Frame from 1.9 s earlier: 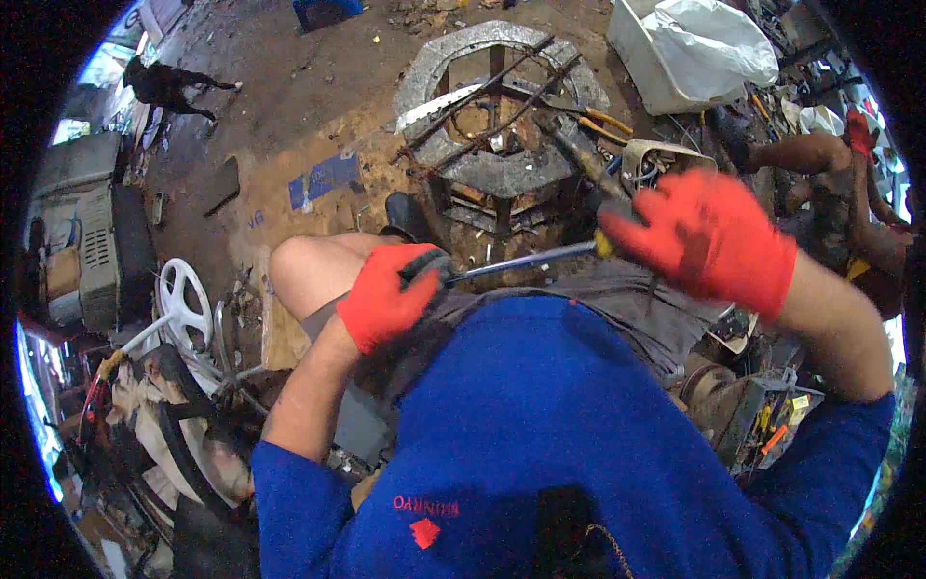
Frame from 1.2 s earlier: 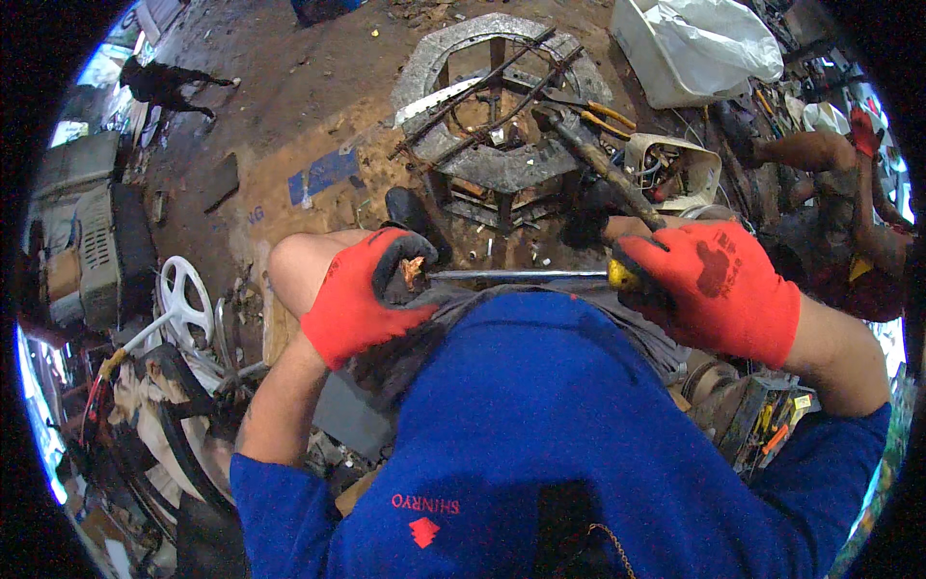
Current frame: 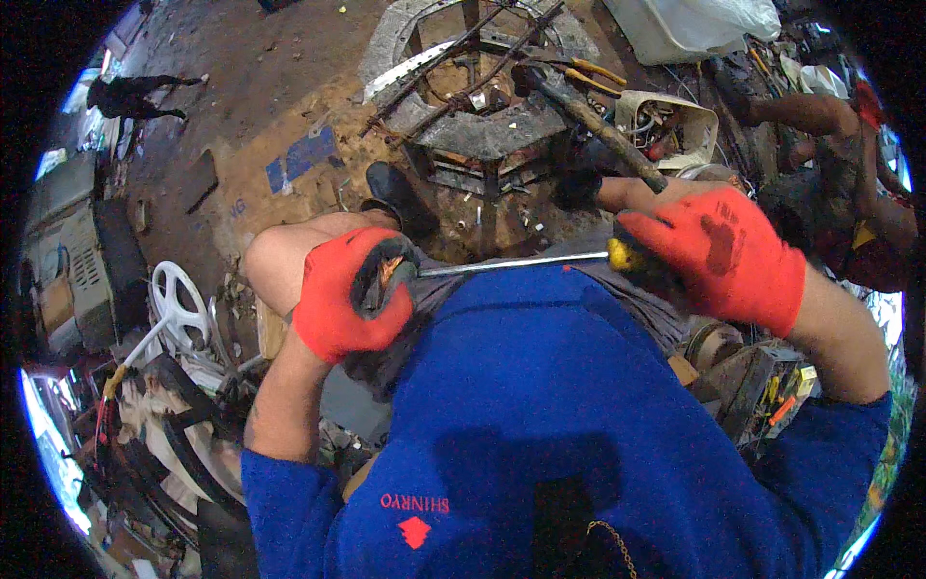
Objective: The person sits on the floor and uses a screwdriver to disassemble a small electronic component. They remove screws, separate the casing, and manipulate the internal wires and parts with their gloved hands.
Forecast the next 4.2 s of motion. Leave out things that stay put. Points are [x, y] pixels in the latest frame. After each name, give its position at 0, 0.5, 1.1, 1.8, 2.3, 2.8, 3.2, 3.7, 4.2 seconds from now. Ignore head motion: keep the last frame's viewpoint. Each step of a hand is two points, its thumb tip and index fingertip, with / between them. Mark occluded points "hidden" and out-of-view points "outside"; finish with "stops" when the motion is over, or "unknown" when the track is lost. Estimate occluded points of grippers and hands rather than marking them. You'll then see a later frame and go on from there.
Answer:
screwdriver with yellow and black handle: [608, 255] [604, 237] [582, 201] [585, 140] [535, 114] stops
small transformer with copper windings: [394, 274] [389, 256] [342, 197] [355, 203] [394, 212] [472, 187] [495, 146] [551, 169] [518, 201]
left hand: [395, 277]/[397, 242] [394, 260]/[395, 217] [366, 214]/[361, 179] [313, 179]/[341, 169] [355, 182]/[404, 173] [430, 147]/[477, 156] [486, 136]/[501, 118] [553, 139]/[551, 125] [504, 205]/[491, 172]
right hand: [665, 272]/[629, 222] [650, 260]/[619, 210] [636, 245]/[607, 175] [604, 181]/[611, 129] [539, 144]/[555, 112] [531, 183]/[526, 158] [743, 124]/[746, 123] [611, 167]/[604, 95] [517, 243]/[516, 167]

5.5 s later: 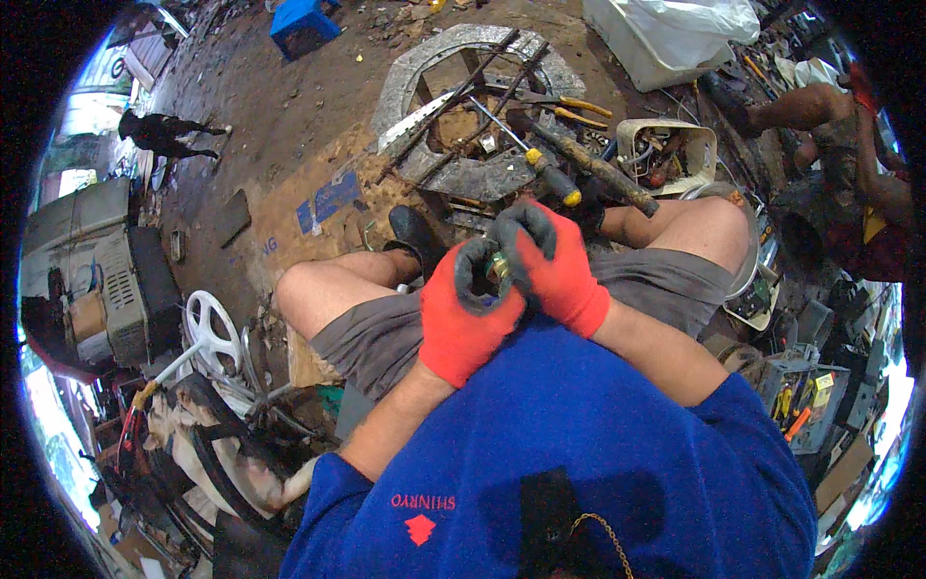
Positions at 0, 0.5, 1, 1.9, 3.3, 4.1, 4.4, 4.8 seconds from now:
small transformer with copper windings: [498, 268] [512, 253] [509, 268] [507, 255] [489, 257] [486, 263] [481, 274] [481, 284]
left hand: [511, 285]/[489, 245] [497, 273]/[486, 239] [498, 285]/[490, 246] [503, 284]/[488, 229] [490, 281]/[476, 226] [466, 283]/[458, 233] [472, 305]/[462, 259] [474, 313]/[460, 267]
right hand: [502, 241]/[506, 216] [513, 212]/[507, 200] [512, 230]/[508, 212] [502, 233]/[488, 218] [509, 233]/[494, 217] [491, 284]/[478, 215] [492, 307]/[480, 246] [502, 312]/[482, 253]

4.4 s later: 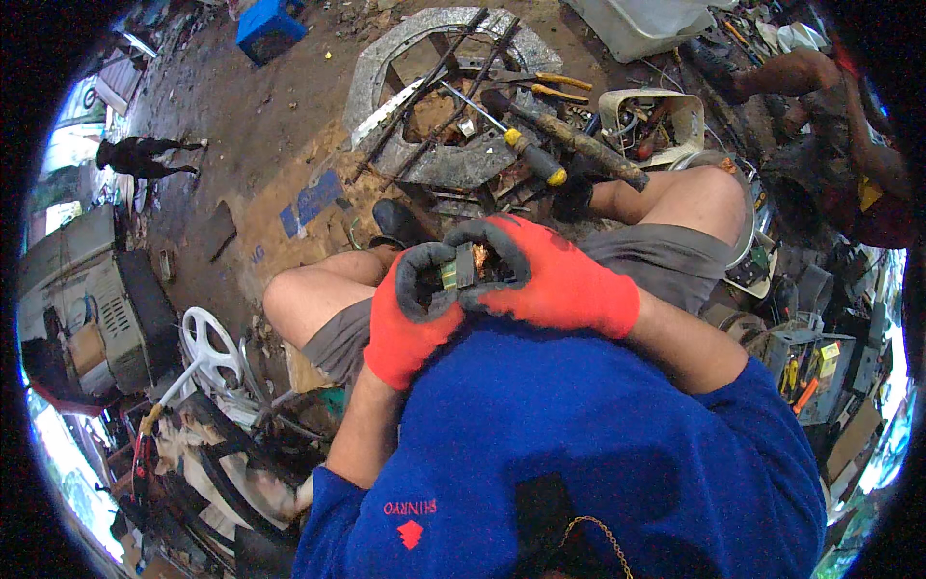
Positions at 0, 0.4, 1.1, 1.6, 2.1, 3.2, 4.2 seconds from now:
small transformer with copper windings: [466, 268] [466, 278] [458, 276] [451, 277] [454, 273] [452, 229] [462, 270]
left hand: [460, 300]/[445, 253] [463, 309]/[443, 262] [444, 302]/[442, 259] [453, 280]/[444, 254] [427, 261]/[440, 243] [419, 230]/[422, 201] [452, 264]/[452, 236]
right hand: [480, 303]/[462, 238] [490, 307]/[464, 246] [481, 301]/[463, 259] [486, 290]/[457, 250] [479, 261]/[457, 247] [733, 102]/[729, 100] [490, 309]/[454, 233]

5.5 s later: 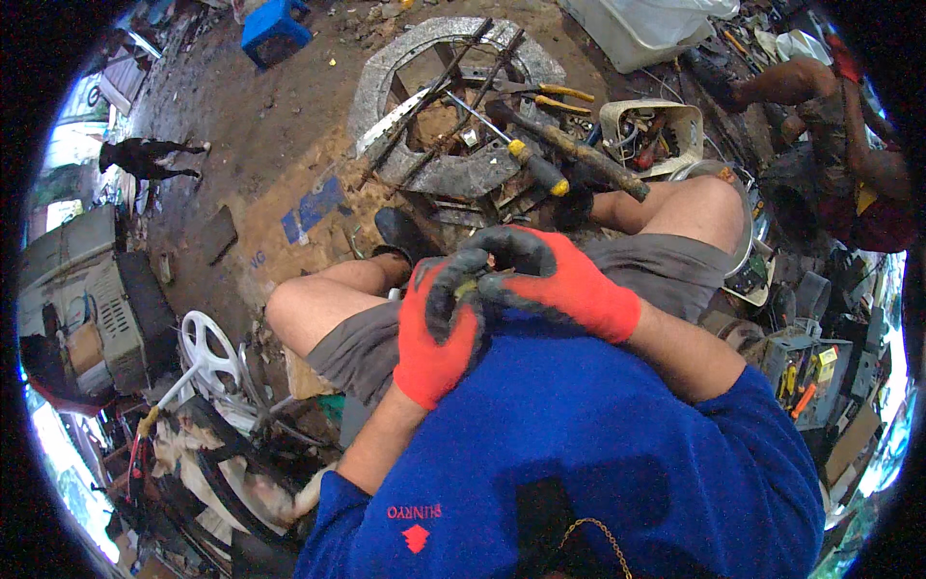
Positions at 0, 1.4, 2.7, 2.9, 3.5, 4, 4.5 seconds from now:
small transformer with copper windings: [475, 279] [458, 259] [492, 264] [485, 282] [489, 287] [492, 289] [471, 273]
left hand: [462, 309]/[461, 264] [438, 262]/[439, 224] [468, 278]/[464, 243] [465, 297]/[460, 258] [468, 304]/[465, 278] [474, 305]/[468, 281] [460, 288]/[451, 258]
right hand: [496, 284]/[474, 255] [520, 238]/[491, 233] [507, 303]/[491, 222] [499, 322]/[479, 255] [493, 318]/[475, 264] [501, 320]/[476, 267] [497, 305]/[472, 245]

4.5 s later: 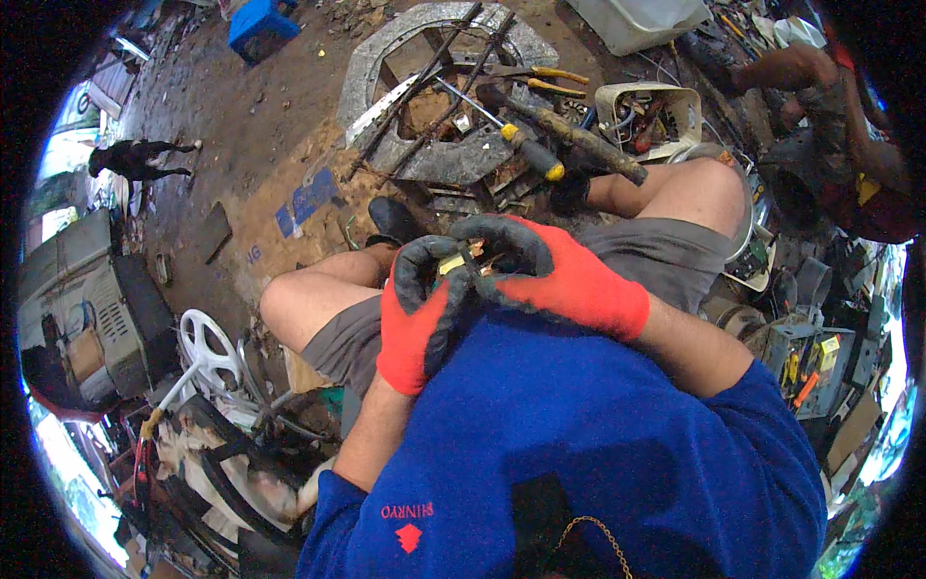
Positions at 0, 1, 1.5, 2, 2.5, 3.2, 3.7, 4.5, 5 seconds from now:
small transformer with copper windings: [464, 262] [460, 265] [459, 245] [417, 210] [378, 228] [257, 211] hidden hidden hidden
left hand: [454, 278]/[444, 246] [457, 274]/[453, 251] [454, 266]/[442, 228] [413, 231]/[413, 201] [340, 236]/[379, 209] [235, 219]/[261, 184] [243, 205]/[258, 186] [245, 208]/[245, 216] [238, 206]/[245, 211]
right hand: [491, 295]/[464, 233] [494, 291]/[476, 225] [499, 281]/[473, 248] [561, 208]/[538, 179] [744, 103]/[740, 98] [527, 236]/[536, 238] [515, 241]/[519, 239] [495, 244]/[501, 240] [488, 249]/[495, 249]

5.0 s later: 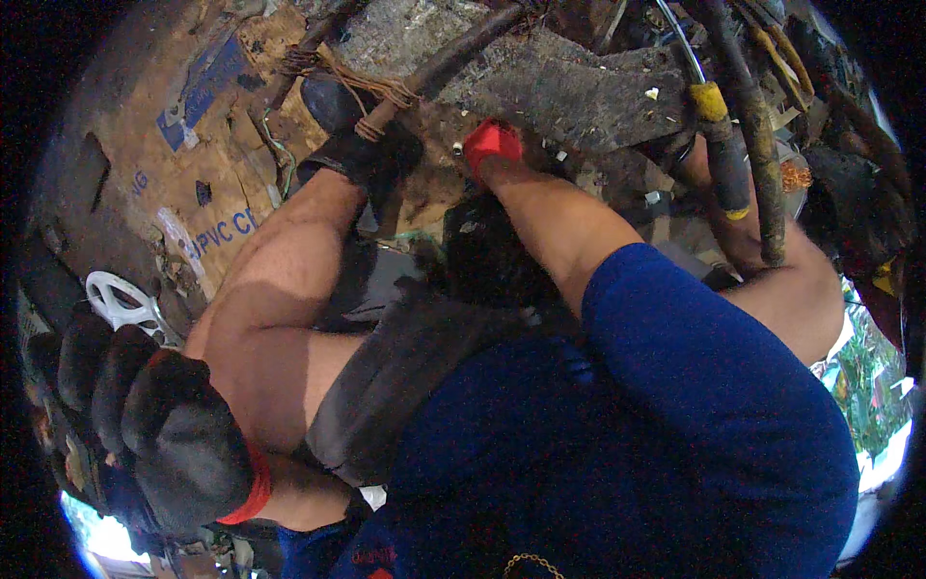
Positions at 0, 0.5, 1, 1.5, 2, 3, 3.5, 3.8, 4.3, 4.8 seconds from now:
small transformer with copper windings: hidden [43, 342] [603, 298] [773, 389] [684, 442] [627, 377] [643, 331] [638, 355] [635, 389] [637, 381]
right hand: [478, 139]/[485, 139] [520, 238]/[510, 184] [848, 167]/[843, 158] unknown

